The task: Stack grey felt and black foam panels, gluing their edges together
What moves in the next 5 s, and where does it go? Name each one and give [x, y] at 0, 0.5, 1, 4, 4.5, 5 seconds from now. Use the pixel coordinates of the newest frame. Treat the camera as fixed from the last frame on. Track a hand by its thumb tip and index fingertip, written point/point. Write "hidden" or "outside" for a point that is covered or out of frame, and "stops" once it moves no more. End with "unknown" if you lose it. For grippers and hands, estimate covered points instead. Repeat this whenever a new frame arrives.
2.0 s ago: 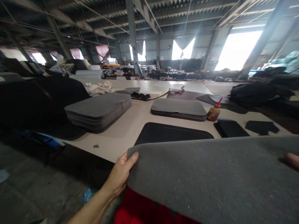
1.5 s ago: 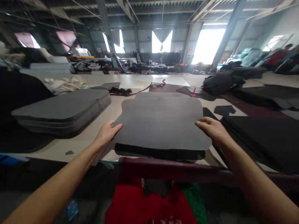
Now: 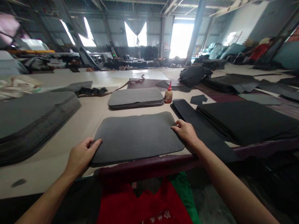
left hand: [101, 140]/[98, 145] [96, 142]/[96, 142] [92, 149]/[91, 145] [124, 133]/[121, 128] stops

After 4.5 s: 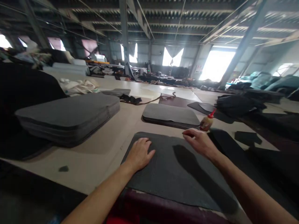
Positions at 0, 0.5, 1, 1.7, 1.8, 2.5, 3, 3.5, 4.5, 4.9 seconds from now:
left hand: [154, 150]/[151, 143] [154, 151]/[151, 144] [154, 151]/[152, 145] [154, 151]/[152, 145] [154, 151]/[151, 145] [154, 151]/[145, 139] [156, 150]/[145, 138] [153, 149]/[144, 138] [179, 153]/[174, 141] [136, 146]/[134, 137]
right hand: [185, 135]/[183, 136] [148, 133]/[146, 133] [146, 134]/[145, 134] [146, 134]/[145, 136] [146, 133]/[145, 135] [158, 132]/[158, 132] [175, 146]/[179, 137] [194, 153]/[204, 146] [195, 171]/[199, 160] [196, 173]/[198, 161]

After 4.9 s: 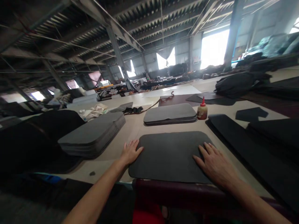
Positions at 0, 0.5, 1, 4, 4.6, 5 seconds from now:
left hand: [141, 146]/[139, 140] [159, 167]/[158, 153] [147, 175]/[145, 159] [156, 155]/[143, 146] [165, 144]/[155, 137] [150, 141]/[140, 137]
right hand: [195, 157]/[197, 147] [185, 163]/[187, 150] [200, 173]/[200, 159] unknown

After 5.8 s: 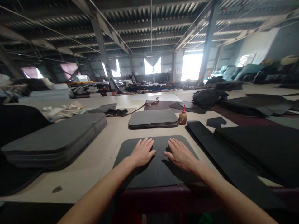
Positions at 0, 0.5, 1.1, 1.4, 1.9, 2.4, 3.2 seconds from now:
grey felt panel: [156, 159] [156, 159] [156, 159] [157, 164] [155, 159] [142, 98] [151, 115]
left hand: [155, 152]/[154, 142] [157, 144]/[151, 138] [126, 161]/[121, 150] [129, 205]/[132, 171] [103, 182]/[119, 170] [112, 106]/[112, 108] [130, 123]/[134, 120]
right hand: [165, 154]/[169, 143] [171, 147]/[174, 140] unknown

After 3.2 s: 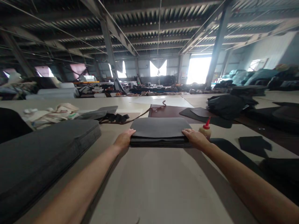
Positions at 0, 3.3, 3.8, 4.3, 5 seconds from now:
right hand: [189, 135]/[183, 134] outside unknown

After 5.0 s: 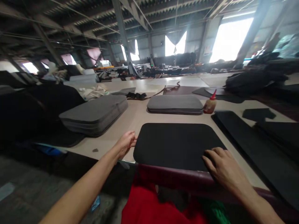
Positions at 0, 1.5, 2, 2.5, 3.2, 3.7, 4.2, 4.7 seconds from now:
black foam panel: [178, 144] [171, 137] stops
glue bottle with red nozzle: [210, 105] [210, 105] [214, 101] [218, 96] [155, 130] [149, 133] [147, 133] [146, 129]
left hand: [137, 133]/[137, 132] [181, 144]/[182, 137] [179, 144]/[183, 138] [182, 145]/[183, 139] [183, 145]/[181, 140] [182, 145]/[180, 142] [182, 145]/[180, 143] [183, 144]/[182, 140]
right hand: [204, 157]/[203, 153] [222, 120]/[221, 120] unknown

